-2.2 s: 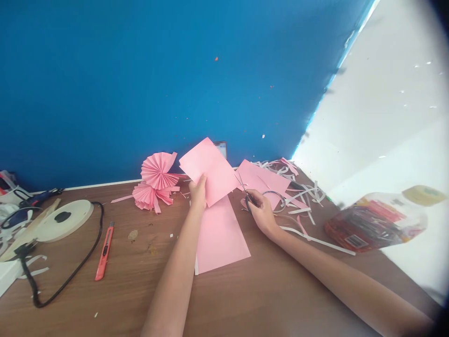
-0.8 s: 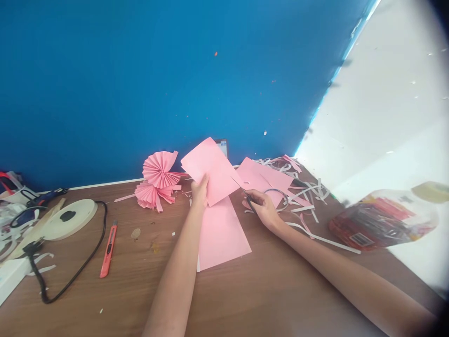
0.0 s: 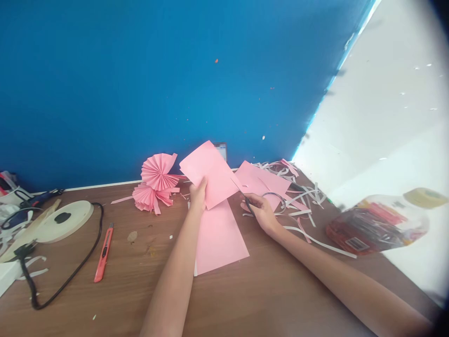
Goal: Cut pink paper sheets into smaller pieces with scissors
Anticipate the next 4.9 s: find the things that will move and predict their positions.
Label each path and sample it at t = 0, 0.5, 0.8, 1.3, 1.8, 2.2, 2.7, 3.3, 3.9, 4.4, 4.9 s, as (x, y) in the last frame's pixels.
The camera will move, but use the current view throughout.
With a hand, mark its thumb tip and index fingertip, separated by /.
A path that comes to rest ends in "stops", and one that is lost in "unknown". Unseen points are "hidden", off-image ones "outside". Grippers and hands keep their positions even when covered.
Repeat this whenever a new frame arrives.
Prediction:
left hand: (207, 177)/(204, 175) (207, 177)/(204, 175) (206, 178)/(204, 175) (206, 177)/(204, 175) (205, 178)/(203, 175) (205, 178)/(203, 175) (205, 178)/(202, 175) (209, 180)/(203, 175) (211, 181)/(207, 176) (217, 184)/(213, 177) (216, 184)/(212, 178)

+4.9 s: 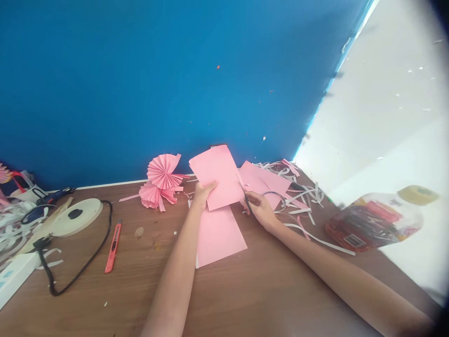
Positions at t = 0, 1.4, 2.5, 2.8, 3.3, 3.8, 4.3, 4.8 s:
plain pink paper sheet: (217, 177) (217, 176) (226, 183) (226, 183) (225, 183) (226, 182) (226, 184) (228, 187)
left hand: (218, 183)/(215, 177) (217, 183)/(214, 176) (225, 191)/(223, 183) stops

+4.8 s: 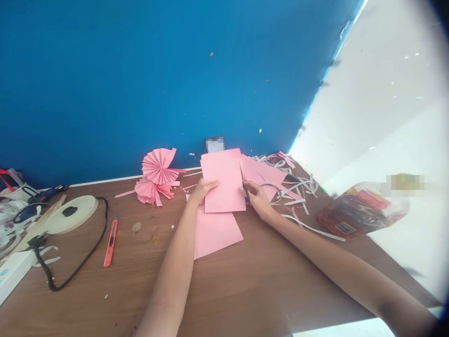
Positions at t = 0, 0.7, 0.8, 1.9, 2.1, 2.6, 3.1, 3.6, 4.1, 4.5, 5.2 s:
black-handled scissors: (244, 185) (247, 183) (247, 183) (247, 174) (247, 175) (254, 172) (254, 174) (254, 178) (260, 179) stops
plain pink paper sheet: (224, 181) (227, 184) (227, 184) (227, 186) (227, 187) (193, 162) (178, 158) (194, 168) (179, 184) (166, 199) (164, 223)
left hand: (220, 183)/(220, 175) (223, 187)/(223, 178) (223, 186)/(223, 178) (224, 189)/(225, 182) (224, 189)/(225, 182) (196, 169)/(196, 163) (179, 173)/(183, 166) (196, 179)/(195, 172) unknown
right hand: (241, 189)/(239, 187) (241, 184)/(239, 182) (241, 184)/(239, 181) (243, 182)/(242, 177) (243, 182)/(242, 177) (249, 175)/(251, 171) (252, 176)/(257, 168) (262, 183)/(257, 181) (242, 196)/(236, 195) (249, 190)/(243, 186) (254, 188)/(245, 177)

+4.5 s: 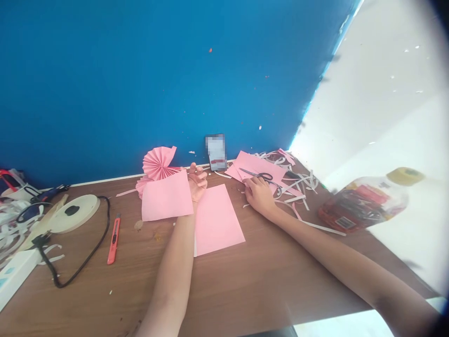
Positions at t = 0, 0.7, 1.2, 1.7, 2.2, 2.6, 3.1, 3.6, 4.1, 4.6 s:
plain pink paper sheet: (167, 197) (166, 220) stops
pink sheet with white edge: (217, 219) (217, 219) (227, 220) (247, 222) (246, 233) stops
narrow pink paper strip: hidden hidden hidden hidden hidden (253, 180) (243, 185) (240, 202) (239, 210) (234, 218)
left hand: (185, 168)/(196, 162) (222, 186)/(221, 176) (225, 197)/(216, 190) (226, 211)/(216, 210) (221, 215)/(216, 213) (223, 182)/(218, 186) (237, 171)/(236, 179) (233, 193)/(224, 198) (234, 201)/(225, 203) (229, 206)/(222, 208)
right hand: (249, 187)/(243, 183) (254, 184)/(246, 174) (241, 189)/(233, 186) (244, 185)/(240, 185) (256, 172)/(252, 173) (252, 171)/(251, 172) (243, 183)/(244, 180) (243, 193)/(242, 195) (253, 206)/(256, 202) (256, 212)/(254, 202)

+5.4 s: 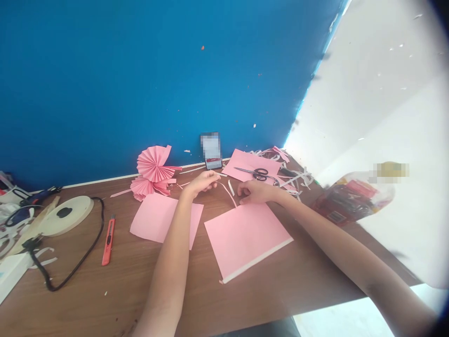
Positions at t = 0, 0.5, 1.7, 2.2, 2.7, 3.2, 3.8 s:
plain pink paper sheet: (162, 220) (162, 220) (162, 220) (185, 205) (204, 202) (205, 196) (205, 196)
pink sheet with white edge: (246, 237) (227, 226) (248, 228) stops
narrow pink paper strip: (227, 191) (228, 188) (238, 189) (252, 197) (238, 186) (240, 185) (223, 174)
left hand: (221, 177)/(219, 179) (222, 183)/(220, 187) (244, 182)/(243, 182) (260, 188)/(257, 191) (237, 171)/(236, 173) (239, 174)/(240, 175) (213, 167)/(212, 164)
right hand: (242, 202)/(242, 198) (238, 199)/(245, 201) (265, 153)/(244, 157) (269, 150)/(249, 156) (235, 179)/(238, 183) (237, 177)/(240, 181) (250, 182)/(246, 184)

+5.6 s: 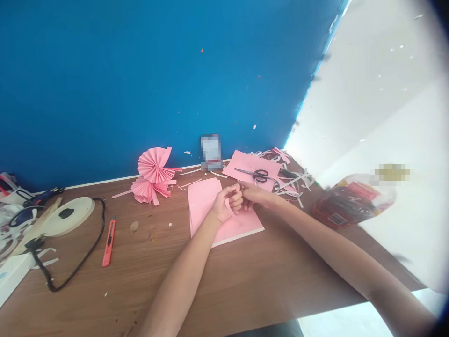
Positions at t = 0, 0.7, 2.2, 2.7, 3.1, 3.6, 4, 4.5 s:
black-handled scissors: (255, 174) (263, 169) (266, 170) stops
narrow pink paper strip: hidden (236, 204) (232, 184) (235, 188) (234, 191) (231, 196) stops
pink paper offcut sheet: (253, 169) (259, 163) stops
left hand: (237, 188)/(236, 193) (238, 182)/(241, 188) (231, 187)/(230, 181) (221, 188)/(221, 182) (215, 191)/(214, 183) (211, 194)/(212, 185) (210, 195)/(212, 185) (209, 196)/(211, 189)
right hand: (235, 194)/(234, 191) (258, 177)/(256, 177) (237, 183)/(234, 182) (249, 189)/(249, 191) (255, 192)/(257, 195) (259, 198)/(259, 199) stops

